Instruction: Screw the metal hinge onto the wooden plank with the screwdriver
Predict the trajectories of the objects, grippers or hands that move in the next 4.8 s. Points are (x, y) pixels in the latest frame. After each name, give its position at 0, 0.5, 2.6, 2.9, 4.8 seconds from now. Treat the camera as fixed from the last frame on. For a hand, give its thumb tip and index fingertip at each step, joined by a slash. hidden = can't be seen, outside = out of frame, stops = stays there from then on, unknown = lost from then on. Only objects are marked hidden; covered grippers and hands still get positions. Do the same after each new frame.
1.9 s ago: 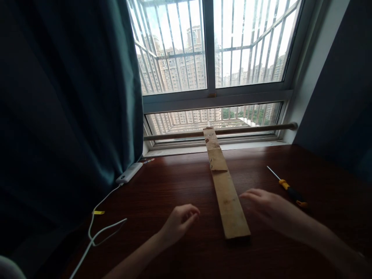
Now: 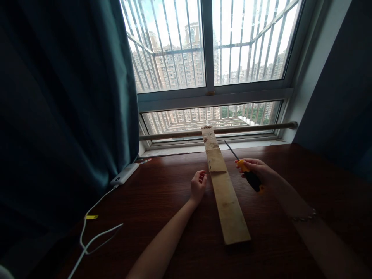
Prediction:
yellow and black screwdriver: (245, 169) (246, 167) (234, 146) (222, 145) (219, 148)
small square wood piece: (217, 165) (217, 164) hidden (199, 168) (199, 168)
left hand: (207, 175)/(206, 172) (221, 172)/(216, 156) unknown
right hand: (243, 163)/(238, 163) (242, 159)/(238, 161) (225, 139)/(224, 147) (215, 144)/(217, 148) (212, 150)/(215, 152)

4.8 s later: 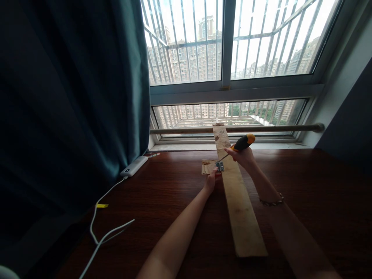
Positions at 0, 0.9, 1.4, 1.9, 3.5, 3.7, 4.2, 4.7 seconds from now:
left hand: (217, 167)/(220, 166) (216, 166)/(218, 165) (216, 166)/(217, 164) (216, 166)/(217, 163) (216, 166)/(220, 173) (215, 166)/(219, 176) unknown

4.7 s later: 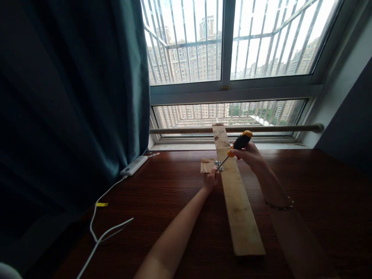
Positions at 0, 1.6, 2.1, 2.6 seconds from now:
yellow and black screwdriver: (235, 148) (235, 148) (235, 148) (255, 148)
right hand: (229, 150)/(233, 148) (231, 147)/(237, 143) (233, 150)/(240, 139) (249, 137)/(256, 134)

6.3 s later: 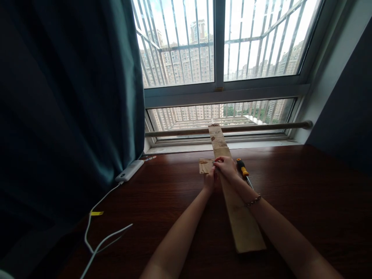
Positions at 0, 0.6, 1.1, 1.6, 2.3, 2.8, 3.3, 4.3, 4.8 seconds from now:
small square wood piece: (206, 166) (206, 166) (205, 166) (201, 165) (158, 181) (159, 183) (154, 186) stops
small metal screws: hidden hidden hidden hidden (209, 180) (208, 186) (205, 190) hidden hidden
left hand: (214, 166)/(216, 175) (214, 166)/(216, 176) (214, 166)/(215, 177) (205, 166)/(207, 166) (161, 179)/(160, 179) (162, 181)/(147, 182) (172, 182)/(170, 177) (196, 194)/(197, 196) (171, 183)/(170, 183)
right hand: (215, 162)/(215, 162) (216, 162)/(216, 161) (219, 156)/(220, 156) (228, 152)/(229, 153) (205, 173)/(209, 169) (203, 181)/(206, 175) (200, 184)/(203, 181) (195, 186)/(195, 189) (187, 211)/(185, 207)

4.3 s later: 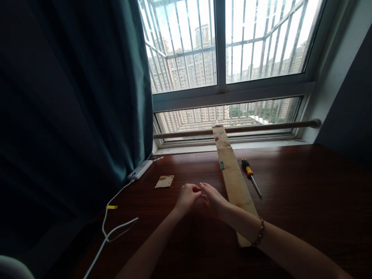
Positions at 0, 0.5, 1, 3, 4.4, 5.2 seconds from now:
yellow and black screwdriver: (250, 174) (250, 174) (250, 174) (250, 174) (200, 182) (189, 149)
left hand: (200, 191)/(201, 193) (177, 181)/(176, 181) (176, 179)/(174, 177) (204, 183)/(207, 181) (196, 168)/(200, 170) (194, 145)/(190, 145)
right hand: (199, 182)/(199, 186) (190, 202)/(189, 200) (189, 209)/(186, 206) (271, 135)/(272, 125) (208, 169)/(209, 174) (230, 163)/(224, 169)

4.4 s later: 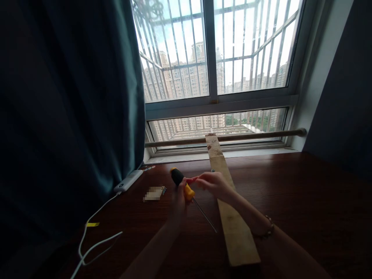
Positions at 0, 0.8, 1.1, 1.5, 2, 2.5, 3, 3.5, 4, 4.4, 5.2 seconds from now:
yellow and black screwdriver: (189, 194) (180, 158) (181, 154) (187, 156) (192, 154) (197, 155) (197, 154) (200, 156) (201, 153) (196, 151) (198, 151)
left hand: (186, 178)/(190, 181) (184, 154)/(181, 154) (187, 146)/(184, 149) (196, 152)/(193, 153) (200, 152)/(198, 154) (206, 154)/(203, 155) (206, 154)/(203, 155) (209, 159)/(205, 157) (207, 157)/(205, 153) (202, 151)/(196, 147) (204, 151)/(199, 148)
right hand: (198, 180)/(199, 185) (222, 172)/(216, 178) (222, 172)/(216, 179) (221, 172)/(214, 176) (220, 173)/(214, 177) (222, 172)/(215, 176) (223, 172)/(216, 178) stops

